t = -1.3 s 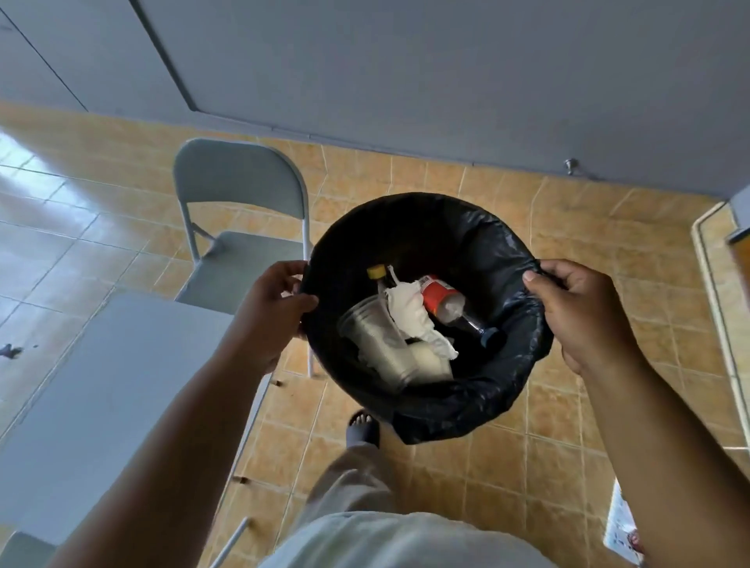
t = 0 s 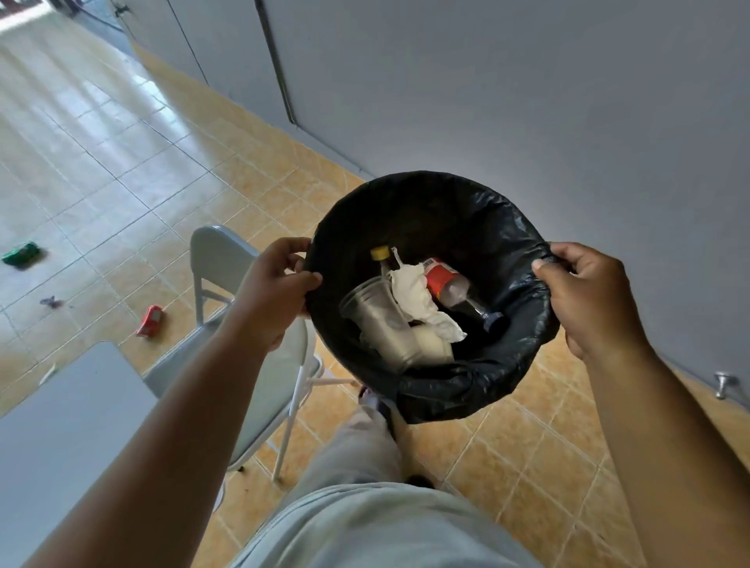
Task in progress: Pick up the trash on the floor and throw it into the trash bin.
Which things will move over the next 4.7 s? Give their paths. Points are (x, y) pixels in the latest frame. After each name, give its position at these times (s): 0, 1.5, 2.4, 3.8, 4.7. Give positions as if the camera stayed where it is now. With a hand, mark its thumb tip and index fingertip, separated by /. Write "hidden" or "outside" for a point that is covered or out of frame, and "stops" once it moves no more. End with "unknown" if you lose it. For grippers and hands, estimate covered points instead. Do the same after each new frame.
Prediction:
trash bin with black liner: (431, 295) (279, 85) (132, 59) outside (47, 298)
left hand: (317, 277)/(320, 247) (227, 98)/(212, 81) (87, 83)/(67, 64) outside (67, 321)/(49, 329)
right hand: (535, 260)/(534, 241) (307, 39)/(295, 27) (148, 18)/(131, 16) outside (32, 281)/(18, 291)

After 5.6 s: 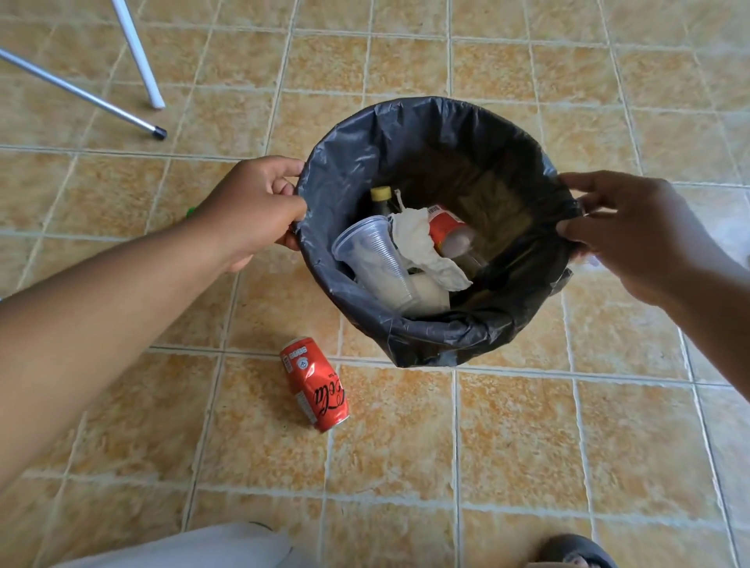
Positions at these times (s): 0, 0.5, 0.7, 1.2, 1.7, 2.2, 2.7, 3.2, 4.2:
trash bin with black liner: (436, 231) (424, 227) (415, 230) (426, 221) stops
red Coca-Cola can: (315, 384) (315, 384) (315, 384) (315, 384) (312, 396) (211, 185) (399, 206) (385, 254) (385, 254)
clear plastic bottle with green label: (191, 213) (191, 213) (191, 213) (191, 213) (191, 213) (191, 213) (191, 213) (229, 236) (243, 122)
left hand: (301, 209)/(309, 162) (282, 210)/(280, 158) (281, 211)/(279, 162) (264, 226)/(279, 228) (285, 388)/(312, 359) (208, 219)/(185, 191) (364, 231)/(365, 160) (226, 203)/(220, 189) (223, 160)/(220, 127)
right hand: (564, 230)/(556, 177) (531, 206)/(544, 167) (439, 247)/(460, 171) (364, 377)/(344, 289) (366, 375)/(345, 291) (365, 372)/(345, 289) stops

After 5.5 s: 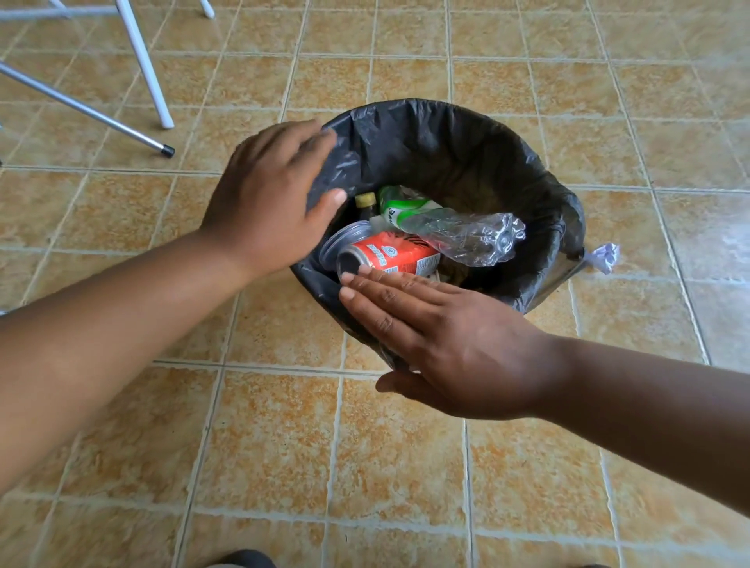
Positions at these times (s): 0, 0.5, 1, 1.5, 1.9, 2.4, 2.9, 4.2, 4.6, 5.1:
trash bin with black liner: (436, 232) (419, 237) (460, 234) (564, 214) (568, 205) (568, 205) (568, 205) (539, 214) (494, 194) (502, 191)
red Coca-Cola can: (389, 258) (388, 264) (425, 262) (508, 237) (505, 230) (505, 230) (505, 230) (499, 239) (461, 221) (486, 220)
clear plastic bottle with green label: (451, 227) (454, 226) (492, 227) (583, 210) (578, 208) (578, 208) (578, 208) (576, 210) (543, 188) (562, 184)
white paper cup: hidden hidden hidden hidden (391, 189) (386, 188) (370, 195) (467, 169) (430, 148) (431, 136)
left hand: (338, 190)/(327, 131) (322, 227)/(294, 160) (361, 215)/(338, 154) (459, 179)/(439, 125) (379, 157)/(364, 144) (386, 215)/(391, 191) (351, 184)/(363, 179) (428, 196)/(445, 122) (438, 177)/(426, 114) (485, 227)/(479, 174)
right hand: (378, 373)/(353, 280) (537, 199)/(540, 149) (597, 206)/(585, 158) (690, 191)/(687, 151) (523, 308)/(533, 224) (503, 313)/(516, 236) (501, 310)/(514, 237) (633, 231)/(662, 178) (572, 205)/(604, 157) (619, 233)/(627, 210)

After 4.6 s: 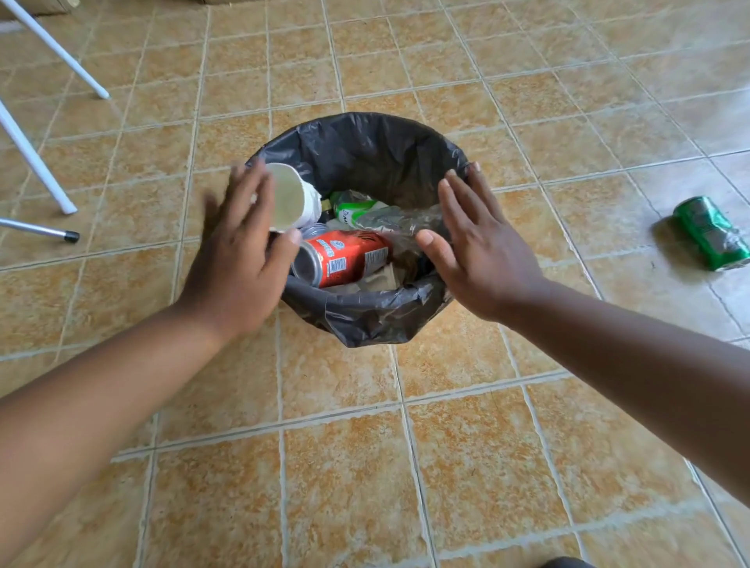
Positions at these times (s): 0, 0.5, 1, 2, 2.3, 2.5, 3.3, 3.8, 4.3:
trash bin with black liner: (361, 228) (368, 224) (368, 224) (368, 224) (386, 210) (431, 193) (599, 142) (609, 141) (609, 141)
red Coca-Cola can: (340, 258) (361, 253) (361, 253) (361, 253) (378, 239) (423, 219) (587, 168) (597, 167) (597, 167)
clear plastic bottle with green label: (387, 219) (393, 216) (393, 216) (393, 216) (409, 202) (462, 182) (651, 136) (644, 145) (644, 145)
white paper cup: (289, 199) (291, 187) (291, 187) (291, 187) (308, 174) (357, 155) (553, 94) (567, 91) (567, 91)
small crumpled paper ball: hidden (501, 255) (501, 255) (501, 255) (411, 262) (447, 248) (601, 195) (631, 184) (631, 184)
left hand: (292, 227)/(272, 171) (349, 263)/(339, 214) (345, 262)/(340, 214) (349, 261)/(338, 208) (373, 243)/(361, 192) (425, 219)/(412, 172) (622, 151)/(611, 108) (634, 150)/(623, 110) (632, 150)/(623, 110)
right hand: (422, 228)/(448, 178) (503, 233)/(507, 211) (511, 272)/(508, 261) (398, 277)/(401, 229) (426, 269)/(415, 222) (473, 249)/(465, 202) (661, 191)/(674, 142) outside (730, 254)/(739, 237)

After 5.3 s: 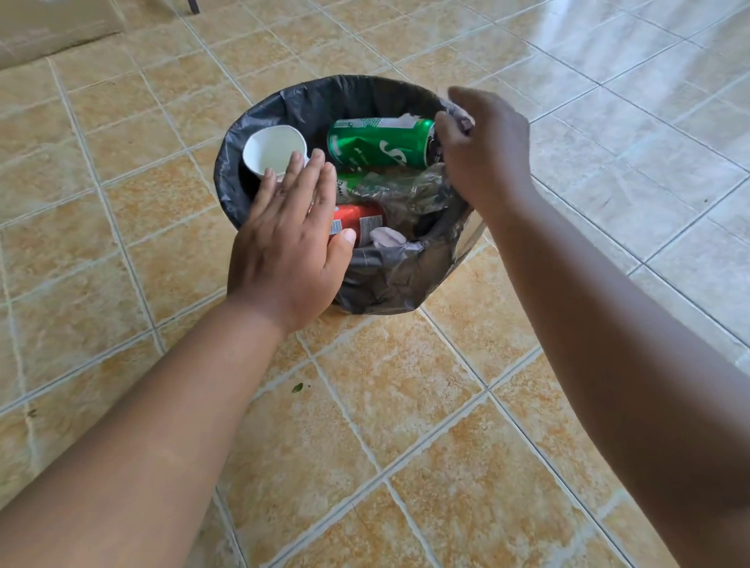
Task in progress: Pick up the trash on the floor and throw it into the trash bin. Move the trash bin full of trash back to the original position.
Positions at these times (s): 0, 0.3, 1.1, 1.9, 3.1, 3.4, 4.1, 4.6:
trash bin with black liner: (352, 194) (349, 200) (193, 301) hidden hidden hidden hidden hidden
red Coca-Cola can: (354, 225) (343, 232) (167, 349) hidden hidden hidden hidden hidden
clear plastic bottle with green label: (389, 187) (391, 194) (230, 294) hidden hidden hidden hidden hidden
white paper cup: (277, 153) (271, 156) (82, 272) hidden hidden hidden hidden hidden
small crumpled paper ball: (388, 238) (383, 248) (224, 373) hidden hidden hidden hidden hidden
green Sprite can: (382, 144) (383, 147) (194, 243) hidden hidden hidden hidden hidden
left hand: (347, 226)/(325, 164) (324, 216)/(295, 169) outside unknown
right hand: (445, 114)/(449, 97) (472, 154)/(449, 146) (290, 241)/(259, 203) unknown

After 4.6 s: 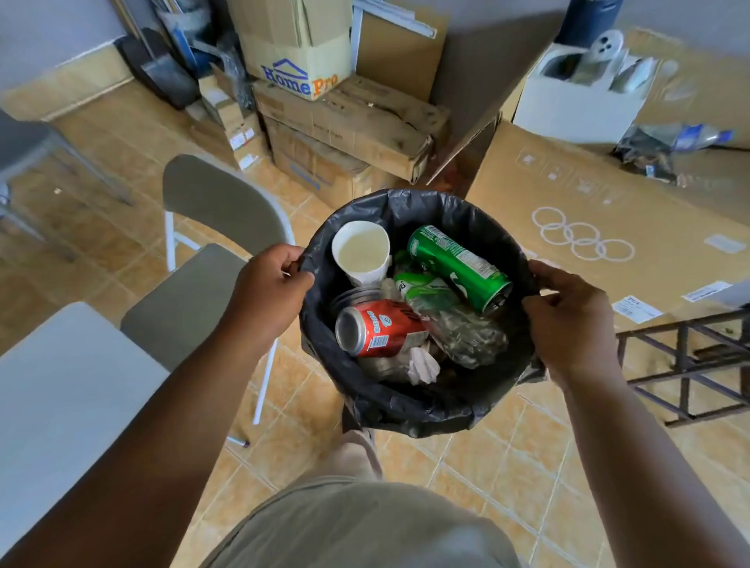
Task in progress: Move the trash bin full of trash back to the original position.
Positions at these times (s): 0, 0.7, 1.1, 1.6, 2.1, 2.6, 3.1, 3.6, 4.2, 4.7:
trash bin with black liner: (421, 312) (367, 124) (355, 62) (290, 31) outside outside outside outside outside outside
red Coca-Cola can: (381, 329) (345, 140) (340, 79) (280, 46) outside outside (32, 4) outside outside outside
clear plastic bottle with green label: (449, 316) (388, 121) (373, 58) (303, 24) outside outside outside outside outside outside
white paper cup: (362, 253) (317, 90) (307, 39) (241, 16) outside outside outside outside outside outside
small crumpled paper ball: (423, 365) (378, 154) (372, 87) (309, 48) outside outside outside outside outside outside
green Sprite can: (459, 269) (387, 86) (367, 29) (291, 1) outside outside outside outside outside outside
left hand: (306, 273)/(316, 261) (284, 108)/(288, 99) (283, 62)/(280, 59) (223, 46)/(222, 36) outside outside outside outside outside outside
right hand: (530, 307)/(522, 266) (441, 107)/(425, 76) (407, 40)/(393, 15) outside outside outside outside outside outside outside

